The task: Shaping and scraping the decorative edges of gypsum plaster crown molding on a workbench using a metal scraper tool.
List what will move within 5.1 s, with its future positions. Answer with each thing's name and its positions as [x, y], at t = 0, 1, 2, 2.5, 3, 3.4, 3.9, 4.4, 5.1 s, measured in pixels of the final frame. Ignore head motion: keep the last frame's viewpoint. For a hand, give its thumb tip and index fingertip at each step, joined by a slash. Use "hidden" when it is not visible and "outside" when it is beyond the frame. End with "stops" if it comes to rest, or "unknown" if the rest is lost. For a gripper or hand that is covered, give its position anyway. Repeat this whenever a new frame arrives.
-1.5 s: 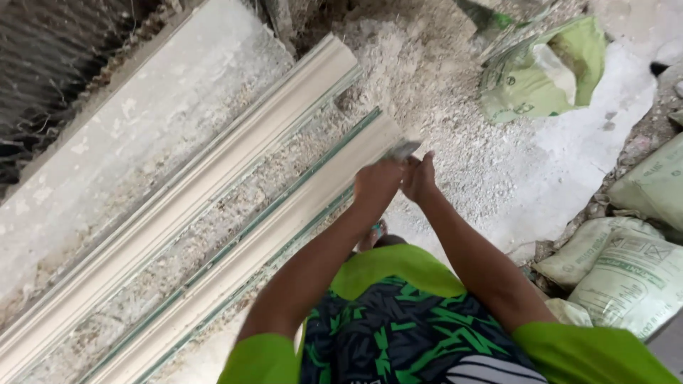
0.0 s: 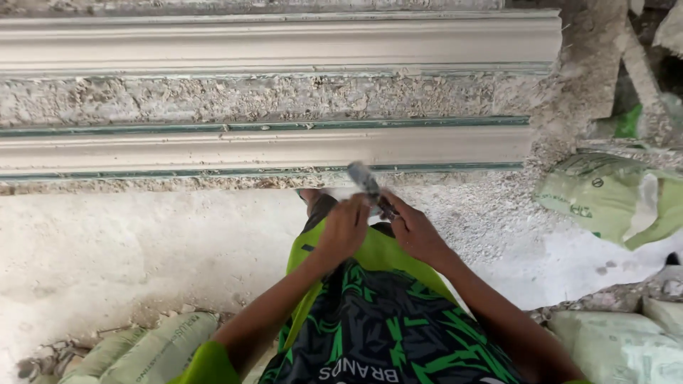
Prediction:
metal scraper with purple handle: [370, 189] [318, 181] [289, 188] [224, 263] [190, 302] [88, 345] outside outside outside
left hand: [369, 206]/[370, 198] [319, 206]/[303, 176] [270, 199]/[269, 186] [229, 256]/[236, 254] [190, 306]/[199, 296] [90, 351]/[105, 343] outside outside outside
right hand: [394, 216]/[386, 186] [335, 192]/[319, 174] [301, 199]/[295, 182] [234, 276]/[208, 261] [238, 285]/[241, 278] [80, 332]/[72, 312] outside outside outside

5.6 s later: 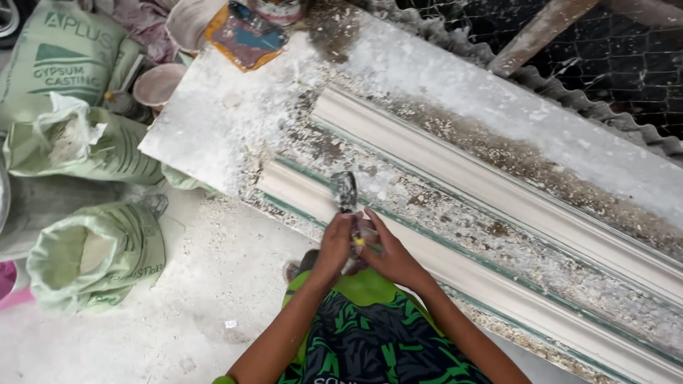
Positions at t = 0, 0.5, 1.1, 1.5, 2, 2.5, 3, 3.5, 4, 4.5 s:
metal scraper with purple handle: [349, 210] [386, 117] [401, 108] [391, 99] [392, 95] [372, 90] [356, 86] [371, 77] [363, 74] [362, 77]
left hand: [346, 217]/[358, 222] [362, 116]/[356, 98] [377, 111]/[381, 104] [366, 97]/[370, 87] [370, 103]/[371, 97] [352, 94]/[352, 88] [338, 88]/[337, 80] [346, 96]/[338, 78] [346, 96]/[338, 76] [340, 94]/[335, 76]
right hand: [363, 244]/[365, 213] [396, 134]/[393, 113] [409, 114]/[404, 102] [395, 105]/[391, 97] [400, 96]/[392, 89] [377, 91]/[375, 87] [362, 93]/[359, 88] [377, 84]/[374, 86] [370, 75]/[370, 79] [364, 83]/[364, 88]

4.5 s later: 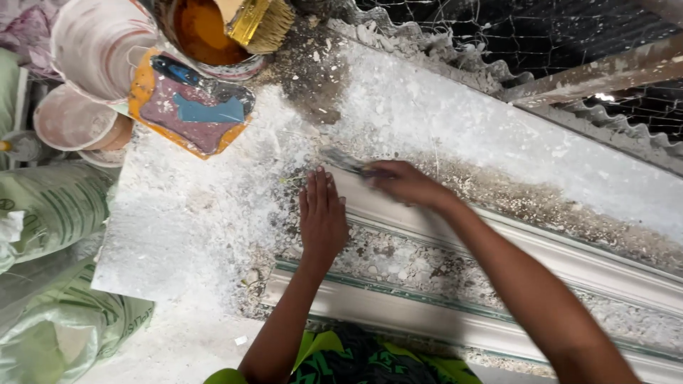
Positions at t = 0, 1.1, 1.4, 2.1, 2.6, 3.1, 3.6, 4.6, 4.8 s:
metal scraper with purple handle: [361, 169] [327, 170] [395, 194] [343, 189] [375, 196] [418, 207] [460, 216] [370, 176] [353, 167]
left hand: [339, 200]/[327, 175] [312, 177]/[318, 165] [382, 201]/[378, 194] [304, 184]/[339, 182] [347, 196]/[374, 189] [406, 211]/[404, 200] [450, 214]/[449, 211] [360, 185]/[363, 172] [348, 173]/[341, 160]
right hand: [368, 184]/[363, 175] [489, 303]/[482, 295] [484, 293]/[496, 277] [478, 291]/[496, 275] [477, 289]/[495, 274] [476, 288]/[494, 272] [475, 285]/[495, 270] [501, 292]/[515, 277] [503, 292]/[519, 276]

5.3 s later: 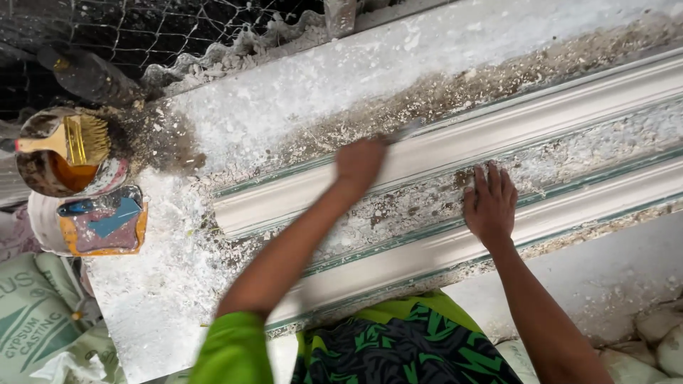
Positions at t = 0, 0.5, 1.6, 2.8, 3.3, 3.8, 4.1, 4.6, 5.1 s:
metal scraper with purple handle: [388, 139] [422, 126] [366, 153] [391, 144] [388, 142] [430, 133] [445, 130] [393, 156] [578, 105]
left hand: [375, 152]/[375, 146] [404, 137]/[404, 133] [332, 172]/[361, 154] [367, 160]/[387, 146] [360, 156]/[384, 140] [425, 144]/[428, 132] [449, 150]/[437, 124] [393, 171]/[383, 151] [574, 116]/[571, 107]
right hand: [471, 190]/[479, 166] [466, 190]/[479, 167] [464, 190]/[477, 167] [459, 191]/[475, 169] [455, 191]/[473, 168] [480, 205]/[486, 178] [596, 167]/[594, 163] [627, 159]/[643, 135] [616, 163]/[628, 141]

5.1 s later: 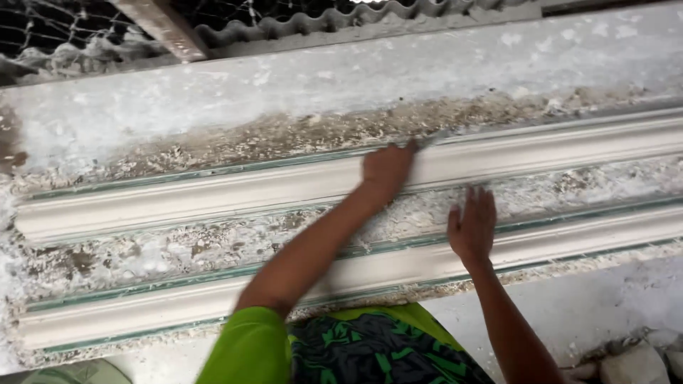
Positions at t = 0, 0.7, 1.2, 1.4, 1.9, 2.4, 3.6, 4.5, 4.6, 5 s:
metal scraper with purple handle: [416, 145] [412, 156] [381, 163] [487, 144] [226, 166] [441, 139] [529, 120] [537, 142] [503, 149] [472, 155]
left hand: [410, 156]/[413, 146] [401, 161]/[401, 153] [367, 180]/[372, 167] [468, 154]/[468, 150] [216, 176]/[213, 160] [432, 143]/[422, 146] [502, 133]/[499, 132] [511, 153]/[538, 142] [474, 156]/[501, 149] [451, 163]/[474, 153]
right hand: [456, 207]/[471, 187] [452, 206]/[471, 186] [455, 207]/[480, 189] [455, 208]/[478, 189] [450, 203]/[474, 185] [447, 204]/[465, 185] [470, 233]/[466, 223] [605, 187]/[620, 168] [604, 188]/[617, 170] [613, 188]/[635, 170]

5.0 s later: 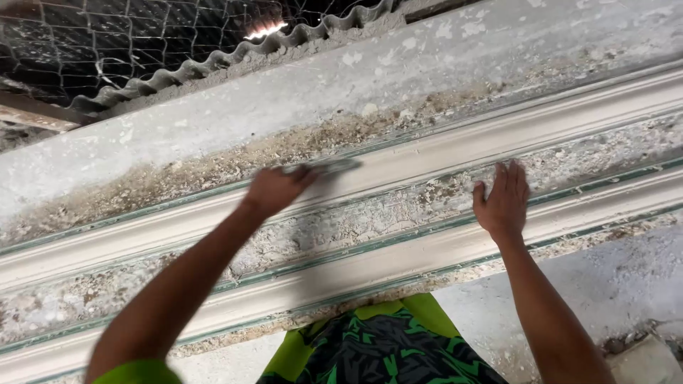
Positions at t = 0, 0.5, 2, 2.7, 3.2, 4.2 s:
metal scraper with purple handle: [322, 171] [379, 149] [438, 126] [393, 177] [425, 165] [520, 139]
left hand: [302, 180]/[323, 168] [367, 158]/[376, 148] [428, 139]/[423, 132] [372, 185]/[393, 167] [400, 179]/[422, 158] [499, 148]/[510, 132]
right hand: [480, 185]/[501, 163] [478, 185]/[497, 163] [466, 190]/[489, 169] [609, 171]/[633, 146] [613, 171]/[631, 148] [610, 176]/[632, 154]

